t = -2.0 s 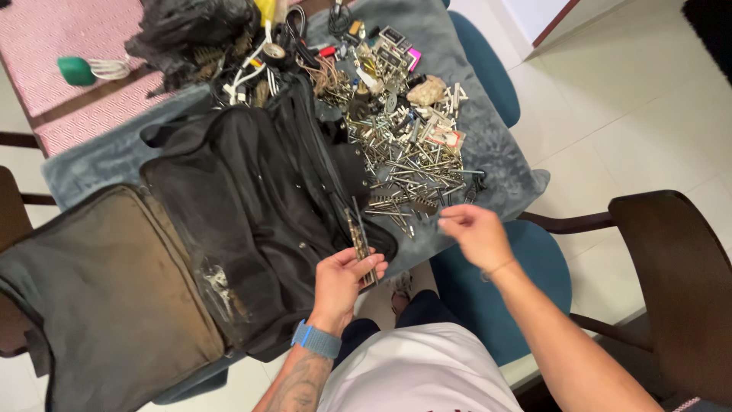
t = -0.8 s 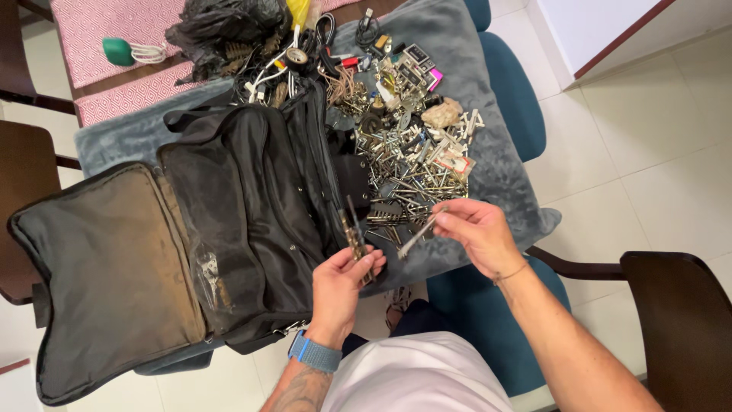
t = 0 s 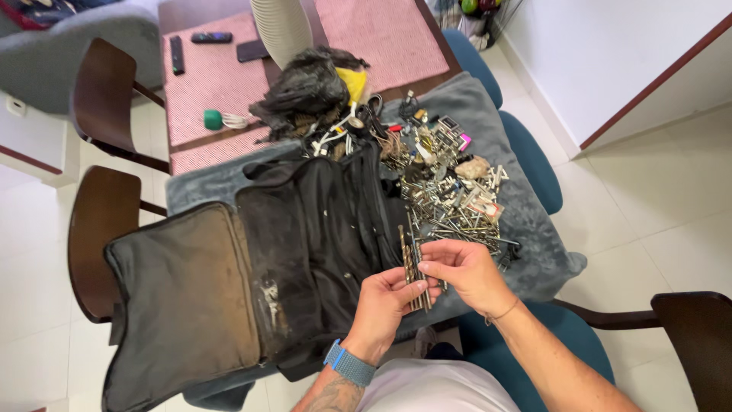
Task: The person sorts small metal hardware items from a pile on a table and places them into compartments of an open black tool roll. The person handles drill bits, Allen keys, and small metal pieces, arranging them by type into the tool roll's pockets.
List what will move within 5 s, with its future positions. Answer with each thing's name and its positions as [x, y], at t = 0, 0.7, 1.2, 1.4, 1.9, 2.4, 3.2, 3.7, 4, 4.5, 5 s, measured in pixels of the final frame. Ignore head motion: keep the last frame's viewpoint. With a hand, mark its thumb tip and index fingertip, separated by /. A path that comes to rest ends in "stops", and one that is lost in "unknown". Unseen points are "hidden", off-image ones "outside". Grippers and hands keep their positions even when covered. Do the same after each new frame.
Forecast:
bunch of drill bits: [411, 261] [366, 271] [367, 259] [355, 255] [341, 246] [312, 245] [320, 232] [271, 214] hidden hidden hidden
black tool bag with mesh pocket: [252, 275] [252, 275] [252, 275] [252, 275] [252, 275] [252, 275] [267, 281] [260, 268] stops
left hand: [424, 281]/[429, 272] [380, 301]/[383, 285] [372, 280]/[372, 266] [365, 278]/[371, 284] [343, 265]/[352, 277] [307, 266]/[300, 246] [287, 223]/[278, 225] [266, 215]/[257, 213] [258, 218]/[248, 216] [279, 228]/[265, 215] [365, 258]/[362, 237]
right hand: [426, 266]/[421, 252] [361, 267]/[377, 280] [357, 262]/[358, 264] [353, 264]/[352, 271] [335, 251]/[333, 258] [318, 238]/[314, 246] [319, 238]/[315, 241] [270, 217]/[265, 220] [281, 222]/[276, 223] [328, 217]/[325, 215] [423, 281]/[424, 276]

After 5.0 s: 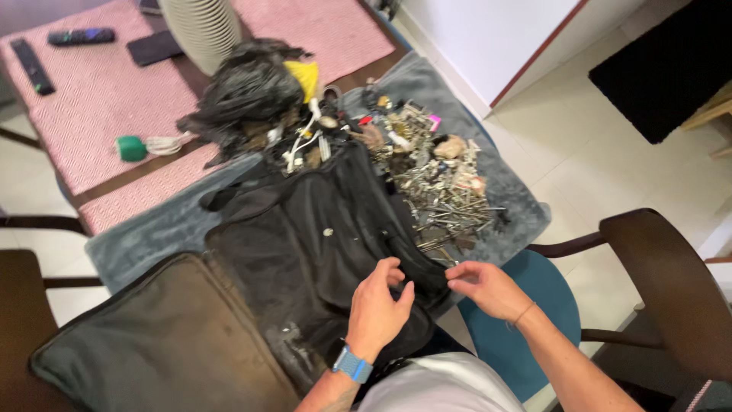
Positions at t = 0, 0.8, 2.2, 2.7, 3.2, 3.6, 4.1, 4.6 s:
bunch of twist drill bits: hidden hidden hidden [495, 234] [504, 248] [443, 267] [446, 271] [452, 235]
left hand: [409, 286]/[396, 263] [470, 285]/[456, 276] [461, 272]/[447, 264] [507, 248]/[500, 239] [504, 242]/[504, 239] [448, 264]/[446, 264] [450, 271]/[449, 270] [458, 240]/[458, 234]
right hand: [453, 285]/[449, 279] [456, 259]/[459, 251] [473, 220]/[471, 215] [509, 234]/[501, 231] [516, 229]/[505, 219] [461, 260]/[458, 251] [455, 246]/[454, 244] [480, 227]/[472, 219]

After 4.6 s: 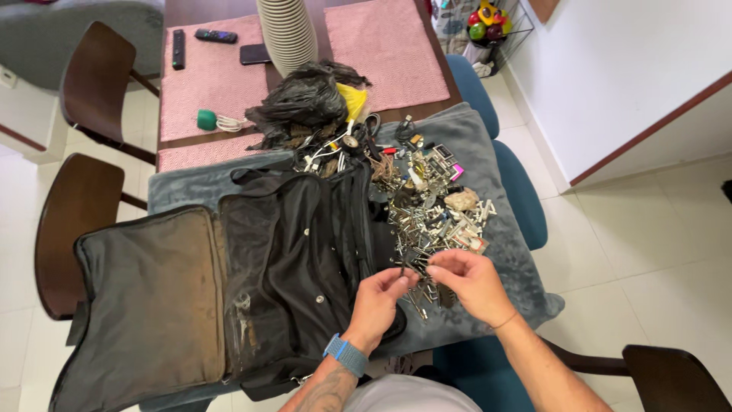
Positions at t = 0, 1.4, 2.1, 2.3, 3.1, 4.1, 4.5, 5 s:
bunch of twist drill bits: [405, 270] [424, 287] [383, 297] [381, 291] [398, 287] [312, 319] [340, 322] [392, 315]
thin silver drill bit: hidden hidden [412, 268] [416, 271] [413, 288] hidden hidden hidden
left hand: [407, 277]/[414, 272] [431, 296]/[430, 291] [388, 307]/[391, 303] [385, 304]/[389, 299] [403, 300]/[411, 292] [306, 352]/[321, 345] [329, 363]/[343, 354] [392, 331]/[398, 331]
right hand: [435, 273]/[432, 263] [426, 272]/[430, 274] [422, 281]/[426, 273] [427, 273]/[429, 271] [412, 268]/[413, 270] [307, 334]/[313, 333] [325, 335]/[333, 341] [452, 332]/[452, 323]

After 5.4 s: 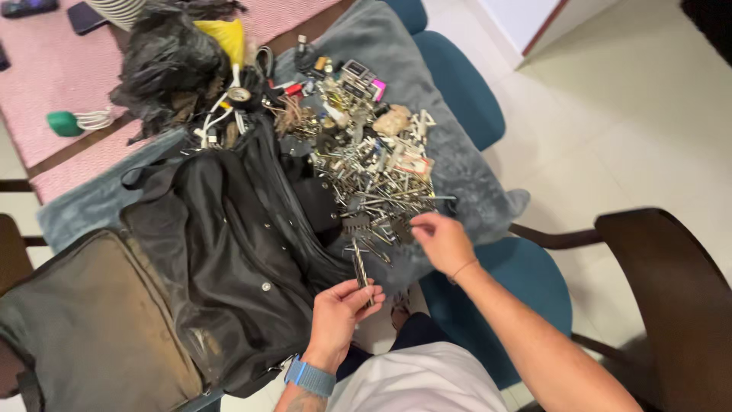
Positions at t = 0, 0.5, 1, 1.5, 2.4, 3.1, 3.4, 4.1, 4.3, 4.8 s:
bunch of twist drill bits: [360, 271] [352, 255] [351, 245] [348, 241] [231, 286] [234, 282] [226, 265] [190, 219] hidden hidden
dark twist drill bit: [379, 252] [378, 253] [379, 250] [380, 236] hidden hidden hidden hidden hidden hidden
black tool bag with mesh pocket: [172, 288] [172, 288] [172, 288] [172, 288] [172, 288] [172, 288] [172, 288] [181, 307] [178, 306] [171, 307]
left hand: [368, 287]/[375, 282] [361, 271]/[368, 267] [362, 266]/[367, 262] [360, 262]/[364, 251] [249, 301]/[260, 287] [248, 317]/[263, 306] [228, 321]/[224, 307] [142, 250]/[136, 261] [145, 254]/[138, 264] [132, 257]/[126, 265]
right hand: [414, 230]/[413, 221] [388, 254]/[384, 241] [389, 258]/[394, 264] [383, 268]/[374, 256] [238, 298]/[233, 277] [230, 300]/[237, 304] [220, 277]/[231, 286] [183, 236]/[185, 242] [216, 257]/[217, 253] [188, 255]/[174, 251]

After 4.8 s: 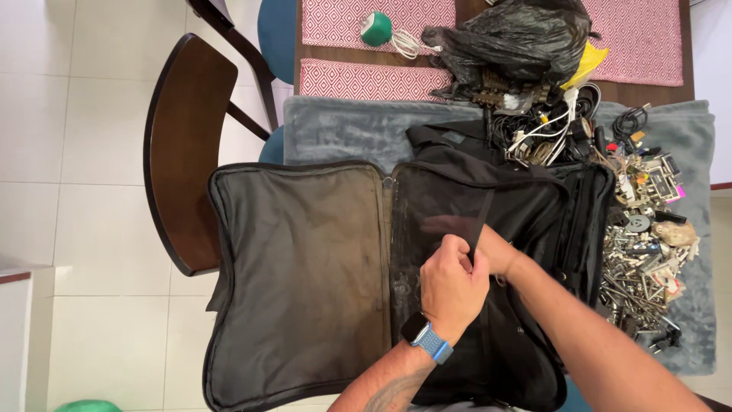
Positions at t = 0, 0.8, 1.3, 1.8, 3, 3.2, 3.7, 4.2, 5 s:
few steel drill bits: hidden hidden hidden hidden [650, 297] [646, 295] [670, 316] [721, 369] outside
black tool bag with mesh pocket: [400, 286] [396, 265] stops
left hand: [479, 250]/[467, 254] [547, 299]/[548, 274] [627, 358]/[621, 340] [615, 362]/[603, 348] [655, 369]/[650, 359] [647, 368]/[642, 360] [651, 345]/[644, 337] [719, 385]/[717, 384] outside
right hand: [450, 249]/[428, 232] [544, 278]/[540, 263] [653, 366]/[649, 355] [639, 351]/[637, 341] [662, 323]/[664, 315] [666, 316]/[666, 305] [689, 339]/[678, 329] outside/[722, 350] outside

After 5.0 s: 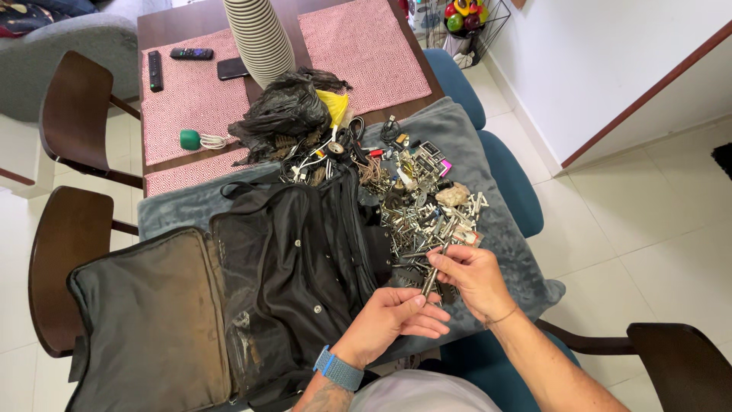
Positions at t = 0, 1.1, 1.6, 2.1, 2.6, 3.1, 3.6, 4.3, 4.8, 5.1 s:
few steel drill bits: [432, 278] [317, 275] [295, 258] hidden hidden hidden hidden hidden hidden hidden
slim metal bit: hidden hidden hidden hidden hidden hidden hidden [442, 244] [436, 300] [416, 279]
black tool bag with mesh pocket: [229, 300] [229, 300] [226, 317] [223, 307] [236, 290] stops
left hand: [421, 297]/[437, 302] [320, 314]/[331, 309] [257, 253]/[240, 251] [235, 260]/[223, 264] [255, 269]/[238, 251] [326, 283]/[328, 267] [407, 297]/[403, 278] [421, 309]/[417, 303] [439, 312]/[437, 298] [413, 307]/[418, 292]
right hand: [436, 259]/[431, 257] [315, 300]/[318, 304] [288, 267]/[296, 278] [255, 265]/[254, 265] [297, 268]/[299, 260] [366, 297]/[368, 288] [472, 294]/[469, 287] [446, 249]/[442, 247] [455, 296]/[450, 291] [470, 266]/[468, 260]

